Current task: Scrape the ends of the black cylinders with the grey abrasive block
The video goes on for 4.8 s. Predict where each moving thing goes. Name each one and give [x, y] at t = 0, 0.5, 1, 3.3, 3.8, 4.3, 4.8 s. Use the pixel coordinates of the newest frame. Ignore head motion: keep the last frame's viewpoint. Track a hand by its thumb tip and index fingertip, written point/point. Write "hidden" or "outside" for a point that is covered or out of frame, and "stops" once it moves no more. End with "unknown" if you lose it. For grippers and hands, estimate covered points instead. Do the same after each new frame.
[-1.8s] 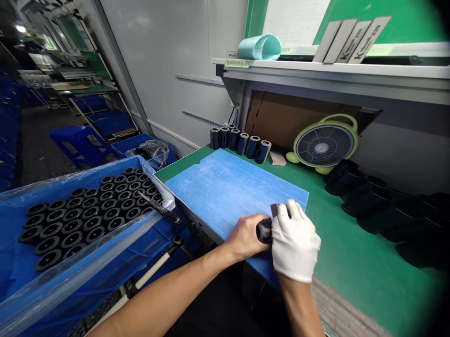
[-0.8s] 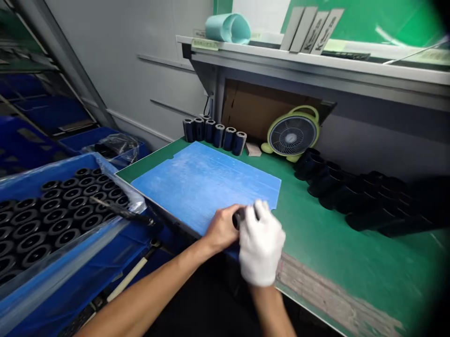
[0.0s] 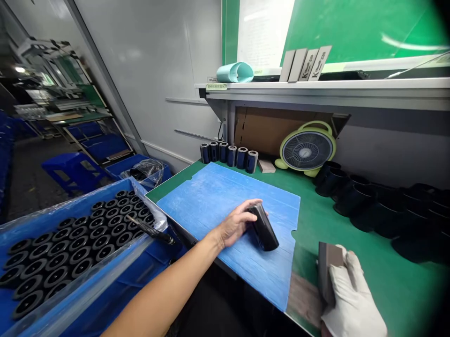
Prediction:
black cylinder: [263, 227] [268, 223] [266, 218] [269, 225] [262, 211] [264, 237] [262, 254]
grey abrasive block: [330, 267] [301, 276] [274, 222] [271, 239] [267, 192] [279, 226] [295, 273]
left hand: [260, 217]/[263, 203] [261, 189]/[274, 206] [262, 191]/[275, 208] [264, 196]/[274, 207] [265, 195]/[274, 206] [268, 229]/[263, 214] [266, 274]/[263, 243]
right hand: [326, 274]/[332, 253] [288, 275]/[320, 255] [267, 235]/[270, 228] [262, 219]/[263, 215] [265, 214]/[265, 211] unknown

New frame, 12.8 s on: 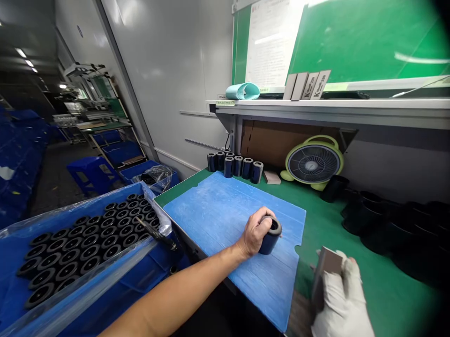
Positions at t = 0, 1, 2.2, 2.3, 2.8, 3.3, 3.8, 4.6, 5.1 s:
black cylinder: [270, 237] [268, 236] [254, 245] [259, 253] [249, 256] [253, 256] [269, 259] [255, 257] [258, 260]
grey abrasive block: [327, 272] [280, 215] [325, 286] [305, 271] [252, 244] [254, 250] [255, 247] [256, 243] [263, 254]
left hand: [275, 220]/[278, 225] [267, 216]/[281, 226] [268, 262]/[253, 232] [270, 269]/[256, 241] [263, 261]/[264, 245] [265, 268]/[267, 250] [275, 281]/[265, 249] [267, 268]/[267, 253] [268, 266]/[268, 253]
right hand: [326, 274]/[343, 260] [278, 227]/[280, 225] [317, 286]/[328, 260] [298, 285]/[305, 258] [256, 265]/[257, 244] [258, 263]/[258, 241] unknown

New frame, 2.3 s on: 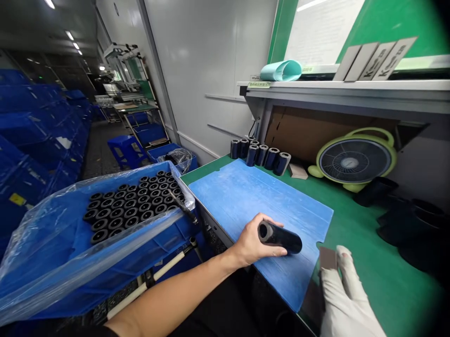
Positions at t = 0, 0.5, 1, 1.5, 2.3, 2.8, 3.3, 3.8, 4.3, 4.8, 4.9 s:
black cylinder: [280, 238] [268, 239] [272, 241] [289, 246] [273, 242] [277, 244] [288, 243] [275, 239] [276, 242] stops
grey abrasive block: [327, 264] [274, 229] [276, 235] [277, 232] [278, 229] [284, 240] [321, 253] [282, 222] [283, 226] [285, 238] [284, 229]
left hand: [291, 254]/[278, 227] [283, 246]/[285, 233] [283, 253]/[287, 238] [294, 266]/[286, 236] [285, 253]/[287, 241] [287, 252]/[287, 240] [293, 263]/[286, 237] [286, 254]/[285, 240] stops
right hand: [318, 274]/[328, 253] [276, 248]/[279, 230] [279, 246]/[280, 227] unknown

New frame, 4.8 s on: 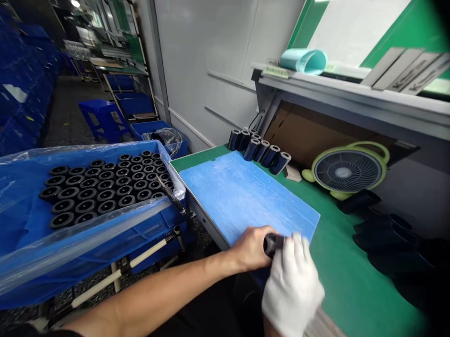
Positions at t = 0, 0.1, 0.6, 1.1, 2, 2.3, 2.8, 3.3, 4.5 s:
black cylinder: [271, 245] [269, 245] [270, 241] [270, 246] [283, 250] [273, 245] [272, 244] [284, 250] [272, 246]
grey abrasive block: [281, 243] [280, 233] [281, 222] [282, 226] [318, 262] [287, 228] [282, 228] hidden [284, 234]
left hand: [278, 259]/[281, 242] [278, 258]/[280, 242] [278, 259]/[279, 245] [278, 261]/[278, 248] [283, 268]/[281, 242] [280, 261]/[282, 244] [279, 259]/[281, 244] [284, 270]/[282, 242] [280, 262]/[282, 244]
right hand: [280, 252]/[287, 230] [282, 251]/[286, 231] [283, 250]/[284, 232] [284, 250]/[285, 233] [312, 264]/[308, 256] [283, 247]/[283, 234] [281, 247]/[282, 237] unknown

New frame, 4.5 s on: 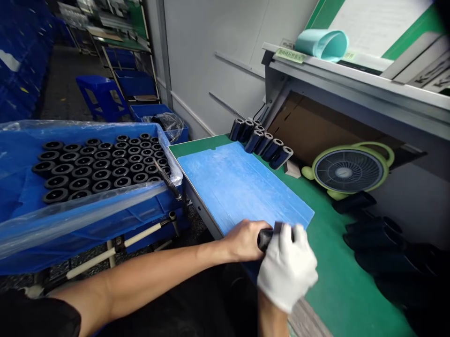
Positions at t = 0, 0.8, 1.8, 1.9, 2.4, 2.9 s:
black cylinder: [266, 240] [278, 247] [269, 248] [270, 243] [279, 247] [276, 247]
grey abrasive block: [279, 229] hidden [284, 239] [287, 223] [320, 240] [279, 253]

